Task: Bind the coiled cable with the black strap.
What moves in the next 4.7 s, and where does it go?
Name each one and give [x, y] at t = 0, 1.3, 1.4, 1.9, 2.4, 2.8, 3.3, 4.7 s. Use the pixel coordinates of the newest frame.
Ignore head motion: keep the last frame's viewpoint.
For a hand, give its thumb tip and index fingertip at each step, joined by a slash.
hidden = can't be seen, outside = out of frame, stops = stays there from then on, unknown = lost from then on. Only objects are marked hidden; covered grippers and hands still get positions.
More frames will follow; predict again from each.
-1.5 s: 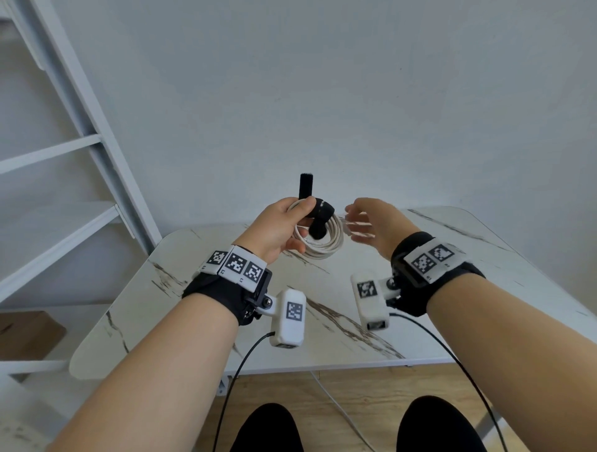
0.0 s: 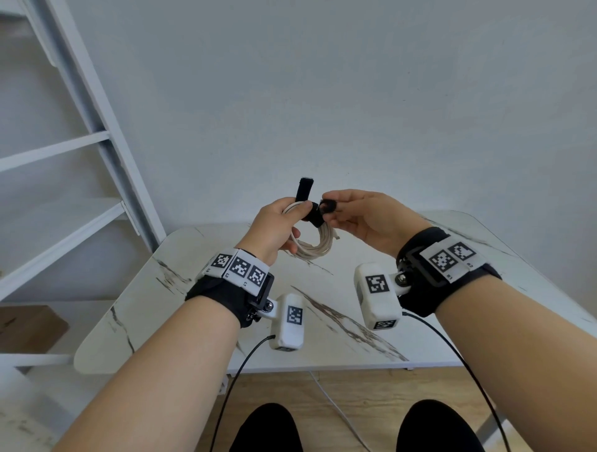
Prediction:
coiled white cable: [311, 233] [321, 241] [318, 240] [316, 239] [316, 245] [310, 242] [309, 241] [305, 242]
black strap: [313, 209] [325, 213] [322, 213] [321, 213] [325, 221] [318, 219] [316, 217] [312, 219]
left hand: [307, 202]/[309, 203] [319, 208]/[312, 212] [315, 207]/[309, 211] [323, 220]/[309, 207] [323, 229]/[313, 217] [315, 224]/[306, 216] [309, 222]/[303, 219] [304, 211]/[303, 217]
right hand: [338, 214]/[325, 201] [339, 208]/[332, 219] [338, 215]/[327, 218] [333, 218]/[329, 220] [333, 214]/[327, 207] [338, 216]/[328, 212] [339, 216]/[319, 204] [334, 218]/[330, 212]

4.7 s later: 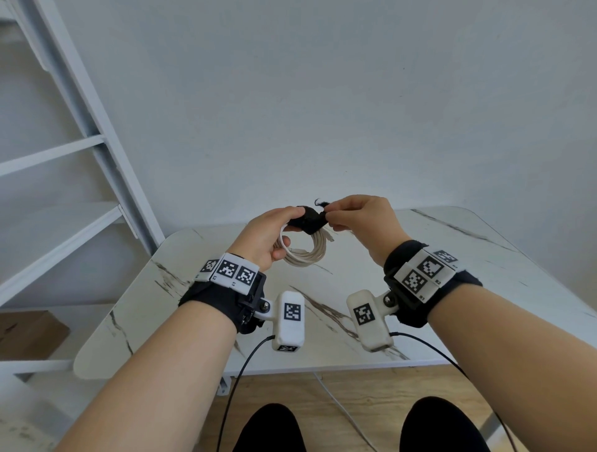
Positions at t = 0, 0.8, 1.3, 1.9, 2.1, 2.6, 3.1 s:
coiled white cable: [303, 241] [314, 241] [313, 238] [311, 234] [310, 230] [312, 227] [322, 232]
black strap: [310, 218] [324, 216] [322, 214] [316, 208] [312, 202] [302, 205] [307, 222]
left hand: [301, 210]/[300, 217] [320, 210]/[319, 209] [316, 211]/[315, 211] [304, 207]/[307, 214] [301, 202]/[307, 208] [293, 207]/[295, 219] [306, 232]/[304, 234]
right hand: [331, 217]/[328, 210] [330, 201]/[326, 201] [333, 202]/[334, 201] [330, 206]/[321, 206] [328, 208]/[326, 200] [327, 225]/[336, 217] [335, 227]/[339, 223]

